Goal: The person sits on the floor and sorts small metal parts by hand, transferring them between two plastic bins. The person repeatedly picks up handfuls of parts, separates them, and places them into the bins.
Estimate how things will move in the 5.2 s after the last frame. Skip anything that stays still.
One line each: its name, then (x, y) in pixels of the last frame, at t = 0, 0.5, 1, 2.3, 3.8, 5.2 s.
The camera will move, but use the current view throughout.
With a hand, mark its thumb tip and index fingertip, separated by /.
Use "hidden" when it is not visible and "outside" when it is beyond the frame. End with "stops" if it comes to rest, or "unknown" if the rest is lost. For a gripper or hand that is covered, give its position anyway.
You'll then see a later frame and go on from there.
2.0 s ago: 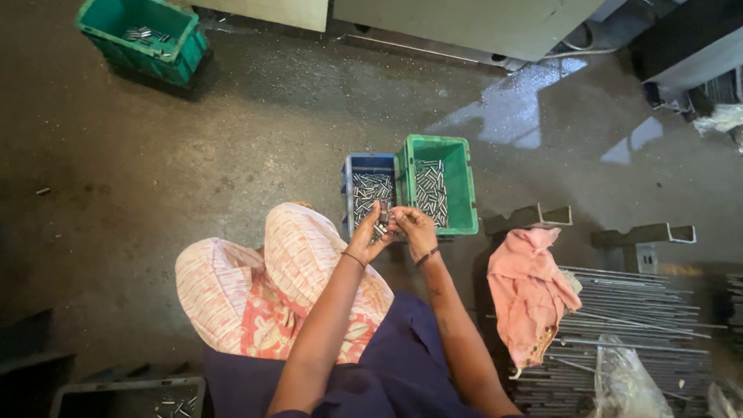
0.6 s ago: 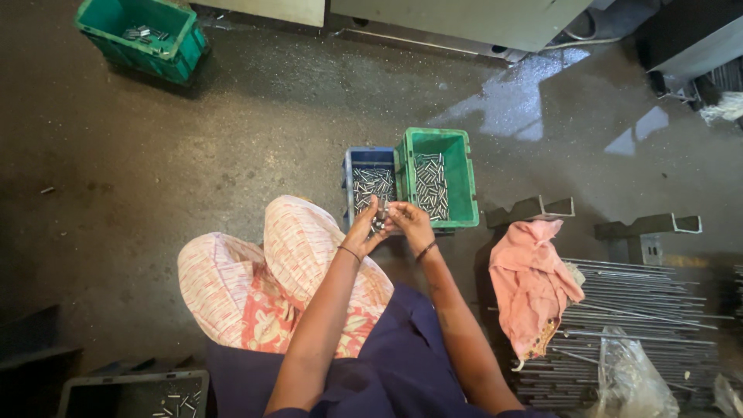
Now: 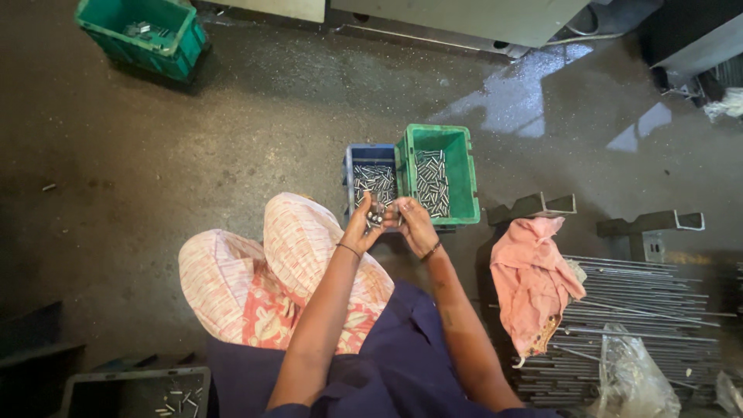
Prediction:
left hand: (366, 189)/(382, 203) (361, 189)/(385, 200) (371, 192)/(386, 202) (369, 190)/(394, 197) (373, 193)/(393, 200) (365, 187)/(394, 193)

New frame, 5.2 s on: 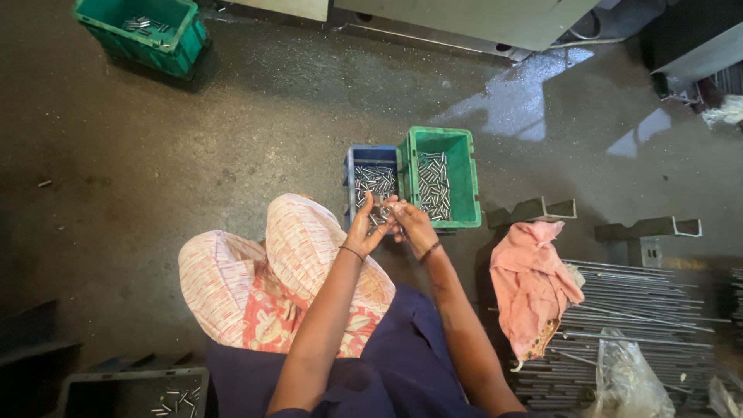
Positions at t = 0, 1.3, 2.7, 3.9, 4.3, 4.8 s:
right hand: (396, 208)/(389, 208) (378, 209)/(381, 203) (397, 207)/(391, 201) (392, 211)/(390, 210) (392, 213)/(390, 207) (384, 222)/(386, 207)

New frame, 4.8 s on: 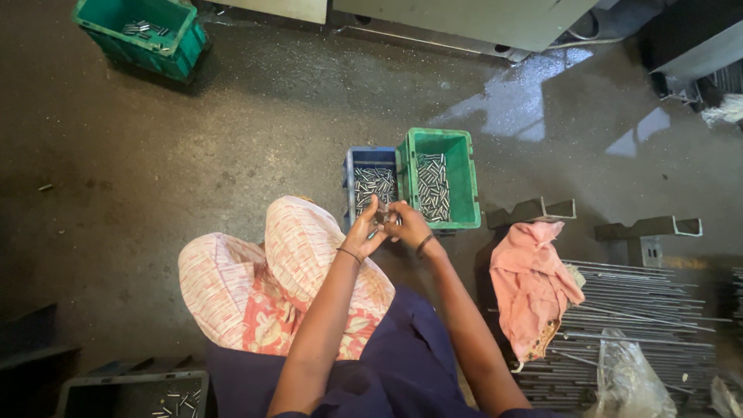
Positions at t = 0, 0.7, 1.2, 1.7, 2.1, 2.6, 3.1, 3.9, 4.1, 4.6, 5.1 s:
light green plastic bin: (439, 179) (439, 179) (439, 179) (439, 179) (439, 179) (439, 179) (439, 179) (439, 179) (439, 179) (442, 189) (447, 151)
handful of metal pins: (380, 225) (385, 227) (399, 225) (400, 230) (400, 227) (386, 231) (397, 230) hidden hidden hidden hidden
small flat metal gauge: (383, 209) (383, 209) (382, 209) (379, 205) (377, 204) (375, 202) (380, 208) (369, 216) (384, 218) (388, 221) (377, 213)
left hand: (372, 192)/(400, 201) (371, 195)/(401, 202) (370, 192)/(399, 199) (366, 193)/(400, 197) (372, 194)/(399, 201) (361, 189)/(390, 190) (369, 193)/(390, 197) (355, 202)/(367, 205) (370, 204)/(380, 209) (374, 210)/(384, 215) (363, 199)/(373, 207)
right hand: (383, 225)/(385, 210) (393, 216)/(388, 208) (403, 206)/(395, 212) (386, 222)/(386, 216) (391, 213)/(388, 208) (369, 230)/(374, 226) (396, 215)/(389, 211) (416, 183)/(415, 179) (412, 193)/(414, 193) (435, 250)/(421, 243) (451, 170)/(450, 168)

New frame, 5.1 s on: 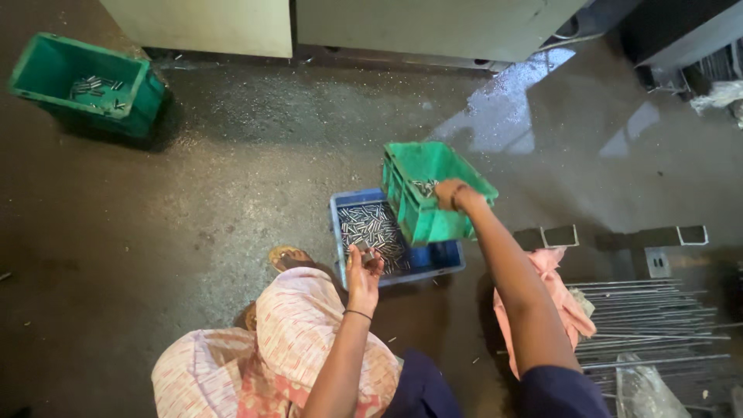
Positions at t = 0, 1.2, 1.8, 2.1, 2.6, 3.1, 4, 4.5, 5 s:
light green plastic bin: (434, 192) (433, 219) stops
handful of metal pins: hidden hidden hidden (421, 237) (449, 231) (446, 242) (366, 271) (372, 284) (374, 282)
small flat metal gauge: (367, 258) (380, 280) (380, 275) (380, 267) (366, 269) (370, 257) (376, 259) (380, 260) hidden
left hand: (350, 245)/(362, 251) (366, 272)/(377, 277) (364, 270)/(376, 273) (364, 259)/(375, 261) (352, 255)/(361, 258) (355, 248)/(366, 248) (353, 242)/(371, 248) (368, 249)/(385, 266) (368, 251)/(388, 265)
right hand: (440, 201)/(440, 198) (399, 222)/(418, 193) (413, 208)/(420, 216) (407, 220)/(409, 221) (461, 204)/(455, 202) (462, 219)/(455, 214) (399, 243)/(393, 234) (395, 262)/(387, 256) (396, 263)/(389, 260)

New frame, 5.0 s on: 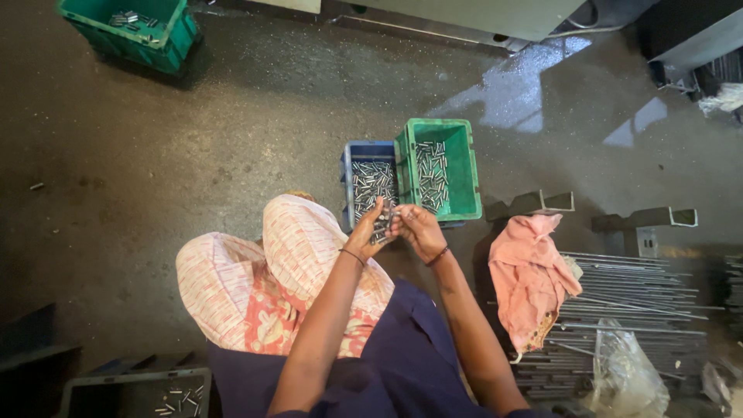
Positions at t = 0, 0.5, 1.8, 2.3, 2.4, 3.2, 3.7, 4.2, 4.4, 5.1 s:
left hand: (378, 198)/(396, 213) (376, 194)/(393, 209) (369, 193)/(380, 205) (374, 195)/(385, 209) (376, 196)/(388, 208) (377, 195)/(387, 203) (377, 194)/(392, 208) (371, 189)/(385, 204) (367, 191)/(380, 203) (375, 194)/(389, 208)
right hand: (404, 211)/(397, 208) (400, 219)/(396, 212) (390, 216)/(389, 213) (398, 213)/(394, 209) (398, 215)/(397, 209) (381, 222)/(382, 213) (402, 212)/(396, 206) (393, 218)/(391, 217) (379, 229)/(381, 218) (395, 213)/(392, 207)

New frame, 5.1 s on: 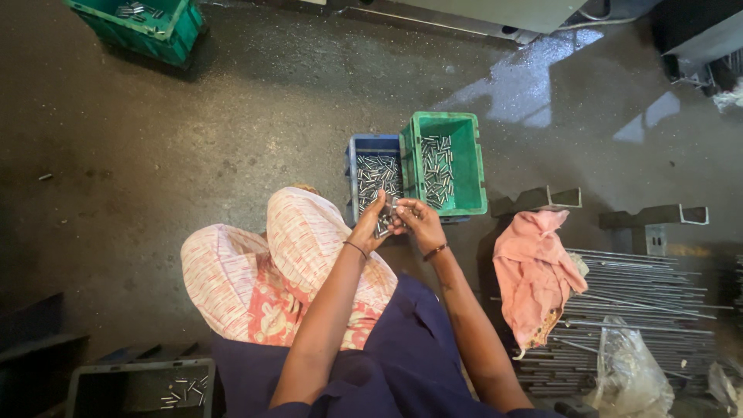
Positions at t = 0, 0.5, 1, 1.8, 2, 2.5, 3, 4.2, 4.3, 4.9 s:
handful of metal pins: (384, 222) (385, 221) (377, 215) (384, 218) (384, 217) (371, 208) (372, 213) (380, 210) stops
small flat metal gauge: (390, 201) (392, 201) (376, 197) (372, 195) (371, 194) (368, 192) hidden hidden hidden hidden
left hand: (380, 190)/(393, 204) (381, 190)/(395, 203) (361, 187)/(380, 196) (376, 188)/(392, 199) (376, 188)/(391, 198) (350, 182)/(365, 188) (358, 181)/(370, 184) (369, 184)/(393, 189) stops
right hand: (400, 210)/(397, 204) (407, 203)/(399, 204) (384, 223)/(387, 224) (396, 208)/(393, 202) (396, 208)/(393, 202) (421, 180)/(417, 174) (382, 216)/(384, 204) (395, 209)/(399, 200) (393, 212)/(398, 204) (399, 201)/(393, 194)

